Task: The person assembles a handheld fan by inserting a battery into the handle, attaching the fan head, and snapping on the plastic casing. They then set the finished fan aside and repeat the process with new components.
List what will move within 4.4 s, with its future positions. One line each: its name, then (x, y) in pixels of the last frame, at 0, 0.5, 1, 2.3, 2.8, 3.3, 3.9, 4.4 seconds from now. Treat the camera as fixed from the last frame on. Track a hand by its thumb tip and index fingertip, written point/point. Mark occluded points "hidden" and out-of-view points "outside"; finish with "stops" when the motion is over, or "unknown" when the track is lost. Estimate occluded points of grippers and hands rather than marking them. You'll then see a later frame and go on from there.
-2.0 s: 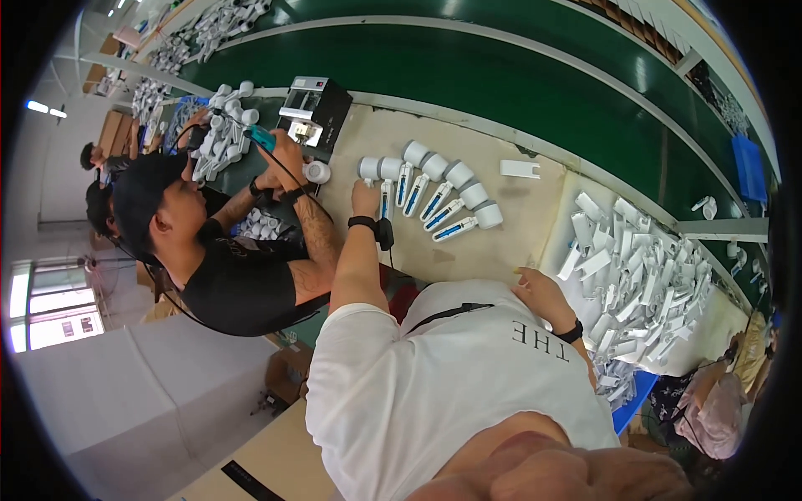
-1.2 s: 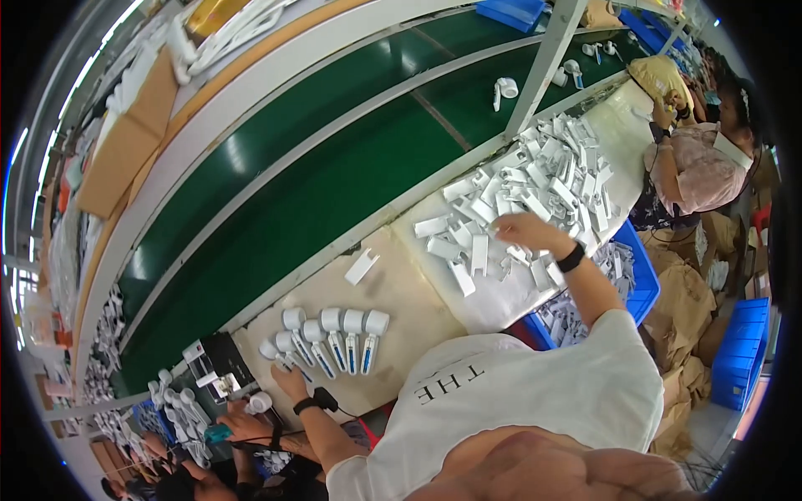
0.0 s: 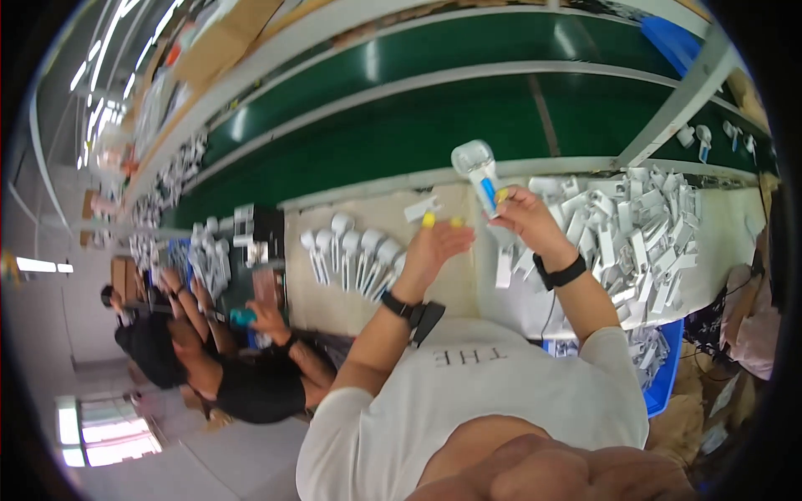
white handheld fan with blue battery: (480, 173) (394, 312) (423, 315) (447, 315) (411, 293) (344, 267) (344, 282) (343, 285)
white plastic handle casing: (422, 208) (422, 208) (422, 208) (422, 208) (422, 208) (434, 223) (454, 208) (394, 283)
left hand: (428, 223)/(451, 224) (412, 272)/(435, 276) (430, 301)/(437, 296) (457, 323)/(455, 314) (427, 299)/(436, 298) (375, 274)/(385, 263) (374, 283)/(383, 267) (375, 275)/(379, 257)
right hand: (505, 200)/(501, 189) (459, 304)/(464, 267) (475, 295)/(475, 277) (474, 309)/(462, 283) (450, 246)/(441, 246) (453, 235)/(437, 230) (459, 211)/(458, 192) (410, 291)/(399, 258)

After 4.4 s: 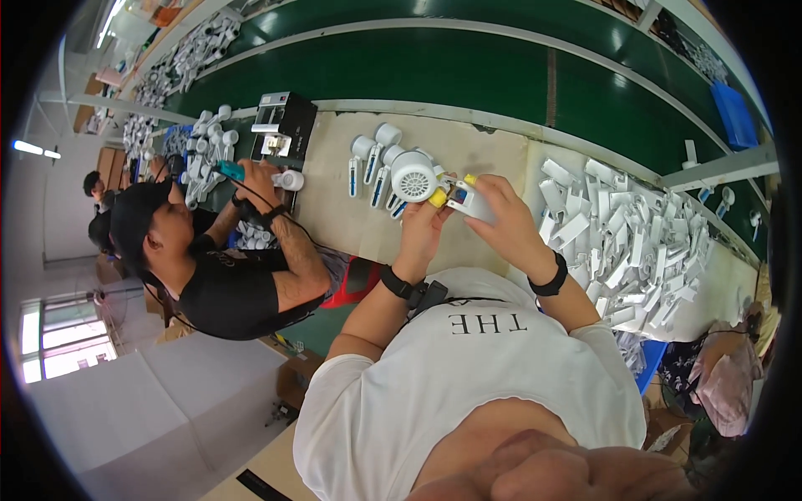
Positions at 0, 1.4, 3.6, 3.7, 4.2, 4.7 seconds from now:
white handheld fan with blue battery: (431, 185) (476, 215) (486, 205) (486, 205) (481, 209) (476, 215)
white plastic handle casing: (474, 203) (510, 190) (528, 183) (528, 183) (519, 183) (508, 191)
left hand: (437, 192)/(443, 174) (472, 230)/(482, 214) (477, 225)/(478, 214) stops
right hand: (473, 220)/(476, 180) (482, 219)/(498, 165) (502, 200)/(506, 162) (503, 201)/(507, 160) (493, 205)/(497, 167) (490, 209)/(488, 172)

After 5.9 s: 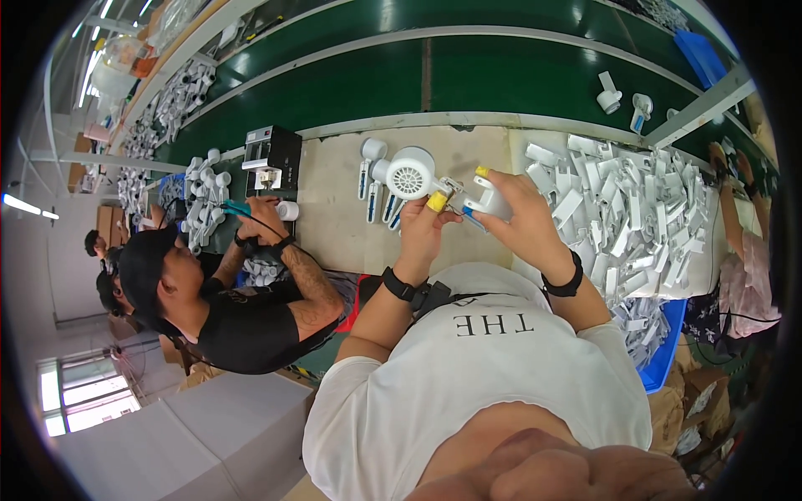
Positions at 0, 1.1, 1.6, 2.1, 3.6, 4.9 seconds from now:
white plastic handle casing: (489, 202) (460, 184) (469, 207) (463, 207) (471, 205) (460, 201)
left hand: (437, 197)/(443, 182) (446, 195)/(434, 176) (444, 205)/(443, 184) (438, 188)/(438, 172) (449, 194)/(454, 173) (438, 175)/(454, 176)
right hand: (485, 215)/(488, 173) (462, 205)/(459, 163) (478, 229)/(479, 207) (467, 230)/(481, 216) (470, 230)/(480, 217) (468, 234)/(487, 224)

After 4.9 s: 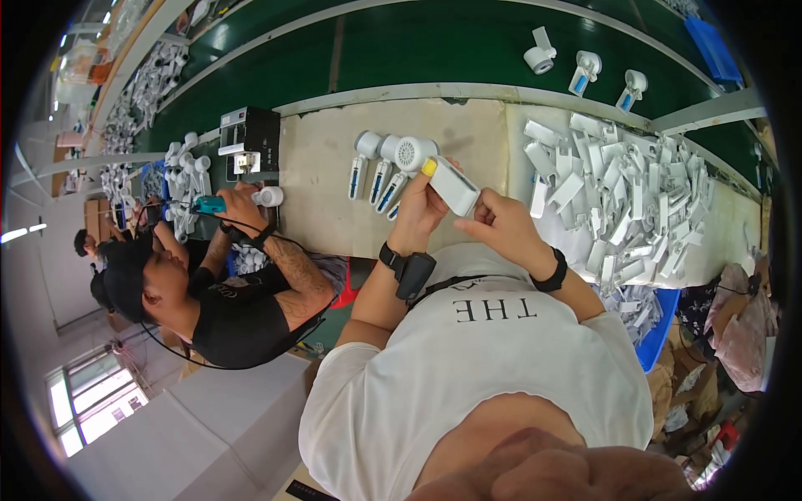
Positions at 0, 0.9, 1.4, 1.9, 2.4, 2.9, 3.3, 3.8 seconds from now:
white handheld fan with blue battery: (430, 167) (425, 163) (420, 163) (413, 151) (353, 140) (371, 159) (365, 157) (294, 164)
white handheld fan with blue battery: (540, 54) (540, 54) (540, 54) (540, 54) (540, 54) (540, 54) (540, 54) outside
white handheld fan with grey band: (387, 157) (387, 157) (387, 157) (387, 157) (387, 157) (386, 154) (383, 150) (307, 143)
white handheld fan with grey band: (399, 180) (399, 180) (399, 180) (399, 180) (399, 180) (407, 168) (403, 164) (325, 146)
white handheld fan with grey band: hidden hidden hidden hidden (426, 185) (429, 184) (421, 184) (343, 158)
left hand: (429, 160)/(447, 159) (423, 160)/(440, 155) (425, 161)/(442, 154) (416, 154)/(425, 144) (358, 155)/(350, 149) (408, 217)/(395, 191) (408, 200)/(391, 180) (338, 180)/(319, 173)
right hand: (462, 227)/(483, 215) (454, 216)/(478, 204) (464, 194)/(481, 194) (464, 204)/(471, 186) (498, 184)/(498, 177) (465, 204)/(467, 195) (481, 156)/(484, 149) (472, 73)/(455, 66)

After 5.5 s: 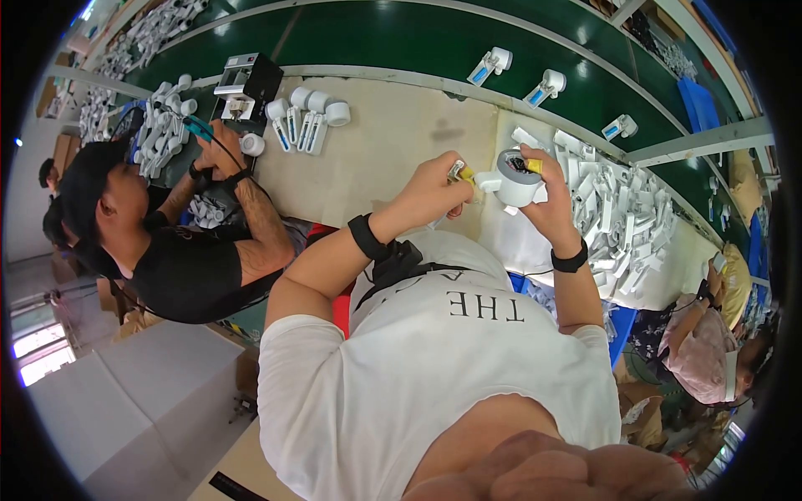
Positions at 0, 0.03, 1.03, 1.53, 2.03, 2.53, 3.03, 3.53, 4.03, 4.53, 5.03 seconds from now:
white handheld fan with blue battery: (497, 183) (497, 183) (438, 147) (434, 139) (435, 146) (416, 119) (380, 138) (358, 133) (351, 132) stops
white handheld fan with blue battery: (493, 64) (493, 64) (493, 64) (493, 64) (493, 64) (493, 64) (493, 64) (425, 9) (460, 99) (483, 158) (505, 186)
white plastic handle casing: hidden hidden (518, 190) (503, 180) (466, 164) (454, 148) hidden hidden hidden hidden hidden
left hand: (467, 189)/(467, 181) (467, 190)/(467, 181) (438, 160)/(449, 158) (440, 151)/(450, 143) (446, 156)/(450, 145) (427, 127)/(433, 114) (379, 152)/(371, 145) (365, 131)/(359, 118) (448, 147)/(454, 135) (456, 167)/(460, 161) (469, 169)/(477, 171)
right hand: (510, 194)/(527, 153) (513, 194)/(526, 154) (504, 198)/(523, 195) (500, 196)/(515, 165) (467, 182)/(477, 144) (470, 163)/(469, 166) (444, 140)/(444, 132) (451, 71)/(436, 57) (490, 141)/(481, 108) (508, 189)/(509, 142) (503, 207)/(541, 168)

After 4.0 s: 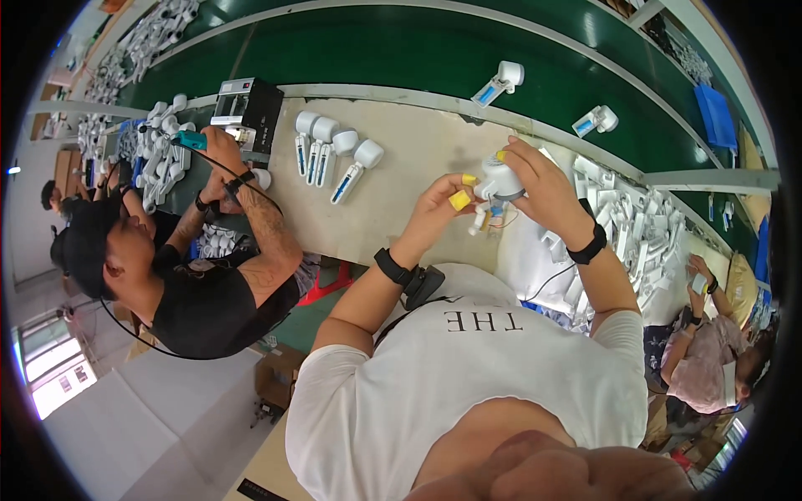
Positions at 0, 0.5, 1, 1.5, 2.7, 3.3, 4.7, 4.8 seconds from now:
white handheld fan with blue battery: (494, 192) (516, 287) (535, 332) (542, 320) (548, 307) (525, 289) (560, 348) (570, 362)
white plastic handle casing: hidden hidden hidden hidden hidden (553, 232) (487, 262) (524, 245)
left hand: (469, 198)/(475, 181) (477, 224)/(482, 215) (493, 241)/(501, 238) (508, 273)/(512, 256) (489, 273)/(487, 265) (462, 225)/(474, 217) (472, 230)/(478, 202) (467, 220)/(475, 193)
right hand: (513, 190)/(506, 158) (528, 245)/(534, 197) (523, 268)/(566, 234) (569, 248)/(575, 243) (516, 253)/(514, 217) (559, 228)/(550, 218) (489, 277)/(508, 244) (506, 270)/(531, 226)

